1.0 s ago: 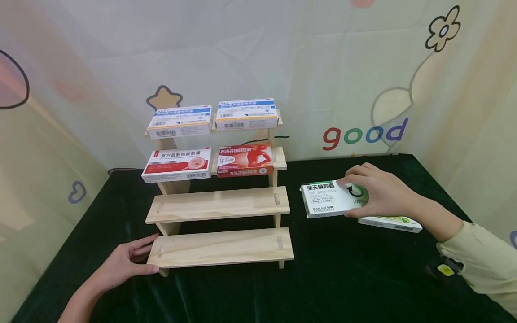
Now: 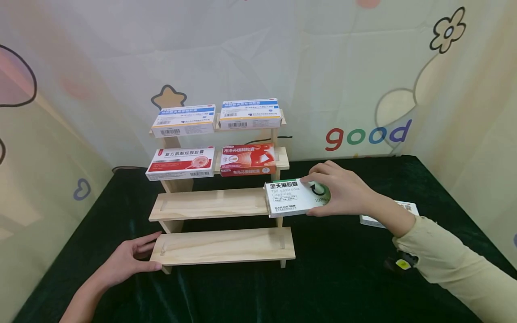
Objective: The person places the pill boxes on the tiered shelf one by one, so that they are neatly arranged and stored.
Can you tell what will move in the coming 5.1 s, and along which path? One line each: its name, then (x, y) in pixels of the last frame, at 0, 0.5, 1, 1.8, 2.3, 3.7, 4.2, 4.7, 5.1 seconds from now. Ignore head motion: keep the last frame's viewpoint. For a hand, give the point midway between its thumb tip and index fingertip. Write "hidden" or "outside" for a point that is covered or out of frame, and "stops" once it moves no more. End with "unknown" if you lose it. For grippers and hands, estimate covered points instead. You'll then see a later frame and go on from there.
white pill box with green circular arrow: (297, 196) (275, 200) (255, 204) (226, 210) (205, 210) (180, 208) stops
right hand: (303, 195) (283, 198) (264, 202) (237, 207) (219, 207) (195, 205) (193, 204) (193, 204) (200, 204)

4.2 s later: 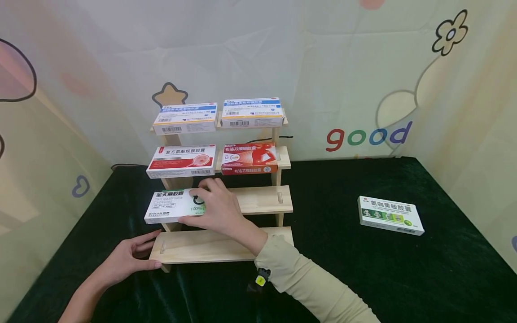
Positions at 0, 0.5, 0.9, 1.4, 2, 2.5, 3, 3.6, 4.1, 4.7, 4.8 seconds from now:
right hand: (193, 202) (194, 202) (200, 203) (220, 204) (253, 204) (284, 201) (318, 200) (347, 199) (371, 205) (384, 210) (384, 211)

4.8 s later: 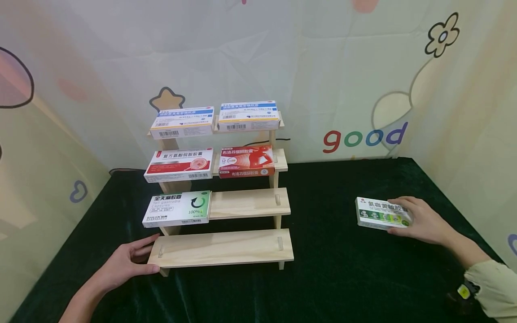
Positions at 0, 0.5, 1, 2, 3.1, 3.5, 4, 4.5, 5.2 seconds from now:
white pill box with green picture stripe: (389, 215) (388, 215) (389, 215) (380, 210) (348, 195) (336, 192) (321, 193) (300, 196) (271, 199)
right hand: (382, 211) (383, 214) (383, 215) (377, 210) (349, 196) (339, 193) (327, 194) (307, 197) (279, 201)

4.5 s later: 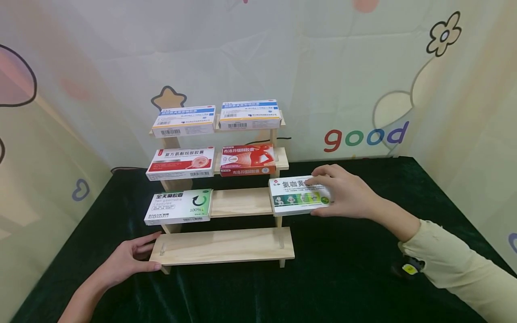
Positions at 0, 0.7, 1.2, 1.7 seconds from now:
white pill box with green picture stripe: (301, 195) (272, 198) (260, 201) (253, 203)
right hand: (308, 196) (280, 199) (268, 201) (262, 203)

